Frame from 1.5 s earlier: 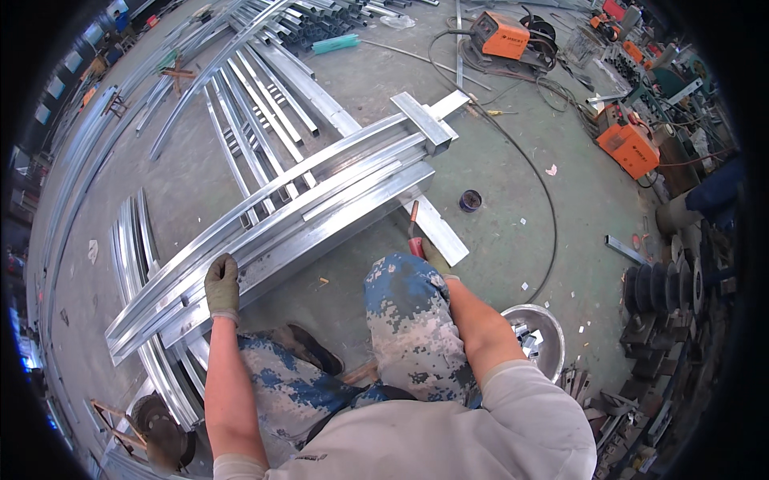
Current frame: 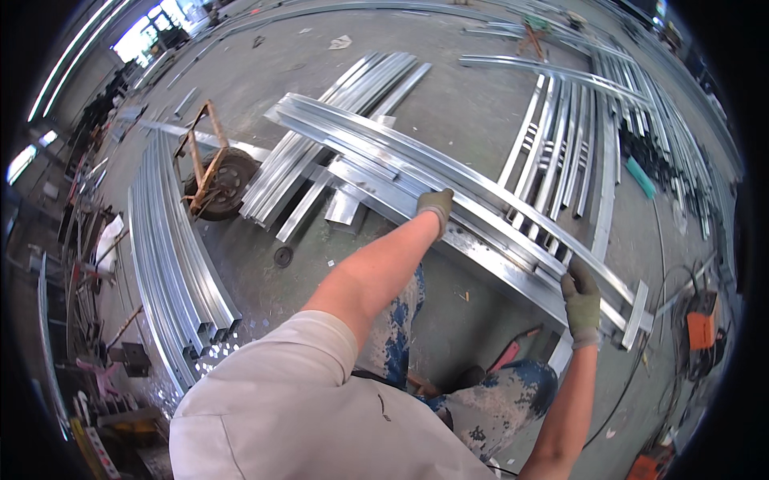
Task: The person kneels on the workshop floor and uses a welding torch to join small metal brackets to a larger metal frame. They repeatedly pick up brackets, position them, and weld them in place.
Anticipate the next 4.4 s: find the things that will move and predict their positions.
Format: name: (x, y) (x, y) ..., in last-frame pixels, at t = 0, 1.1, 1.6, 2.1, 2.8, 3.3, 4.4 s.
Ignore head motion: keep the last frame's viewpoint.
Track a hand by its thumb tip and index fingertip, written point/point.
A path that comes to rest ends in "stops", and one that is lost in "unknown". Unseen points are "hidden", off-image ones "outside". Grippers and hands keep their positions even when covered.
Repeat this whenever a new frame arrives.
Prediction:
curved metal frame with short rungs: (463, 198) (469, 197) (484, 189) (465, 184) (466, 167) (469, 186) (472, 213)
left hand: (449, 189)/(443, 202) (463, 192)/(438, 203) (466, 180)/(448, 191) (454, 170)/(452, 179) (441, 141)/(441, 151) (459, 159)/(445, 165) (463, 180)/(447, 171)
right hand: (563, 277)/(571, 263) (476, 195)/(489, 188) (483, 183)/(493, 170) (473, 182)/(482, 168) (468, 161)/(483, 148) (469, 179)/(482, 174) (522, 280)/(540, 275)

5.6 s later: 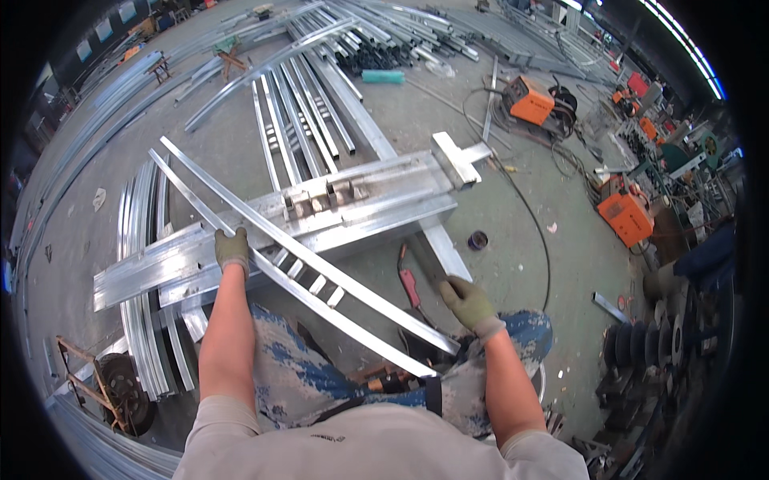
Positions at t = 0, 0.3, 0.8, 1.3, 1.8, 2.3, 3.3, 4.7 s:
left hand: (240, 229)/(218, 230) (238, 230)/(214, 230) (230, 250)/(207, 248) (240, 264)/(216, 258) (253, 246)/(232, 239) (239, 240)/(224, 230) (253, 238)/(238, 226) (250, 246)/(229, 238)
right hand: (443, 286)/(446, 278) (418, 298)/(419, 297) (402, 299)/(404, 296) (460, 278)/(461, 263) (499, 363)/(502, 360) (476, 372)/(479, 370) (480, 380)/(479, 377) (416, 312)/(421, 303)

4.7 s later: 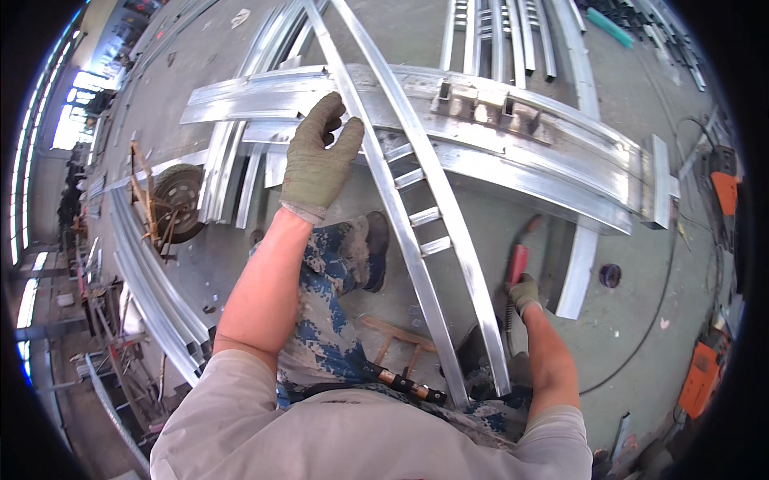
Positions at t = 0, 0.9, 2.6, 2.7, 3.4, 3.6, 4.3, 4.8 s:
red-handled welding torch: (518, 264) (676, 347) (447, 208) stops
left hand: (360, 123)/(338, 100) (435, 192)/(438, 157) (450, 202)/(469, 215) (451, 202)/(469, 214) (451, 202)/(468, 208) (455, 207)/(471, 213) stops
right hand: (505, 284)/(515, 278) (628, 389)/(658, 302) (463, 218)/(457, 225) (463, 218)/(457, 224) (462, 218)/(456, 226) (463, 222)/(458, 231) stops

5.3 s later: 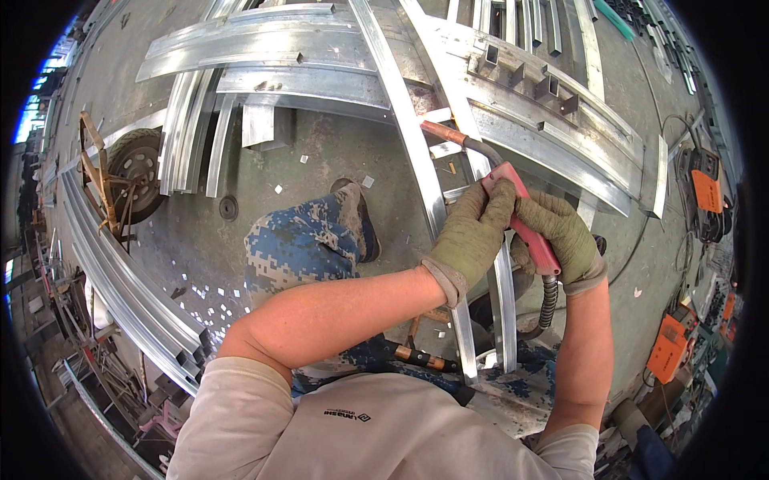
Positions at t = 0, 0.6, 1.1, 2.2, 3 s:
red-handled welding torch: (511, 188) (512, 187) (524, 209) (520, 213) (520, 215)
left hand: (508, 185)/(512, 192) (510, 184)/(513, 194) (524, 207)/(528, 223) (517, 215)/(521, 225) (518, 217)/(520, 231)
right hand: (524, 201)/(505, 208) (526, 199)/(507, 203) (538, 226)/(519, 226) (533, 230)/(516, 238) (533, 233)/(517, 240)

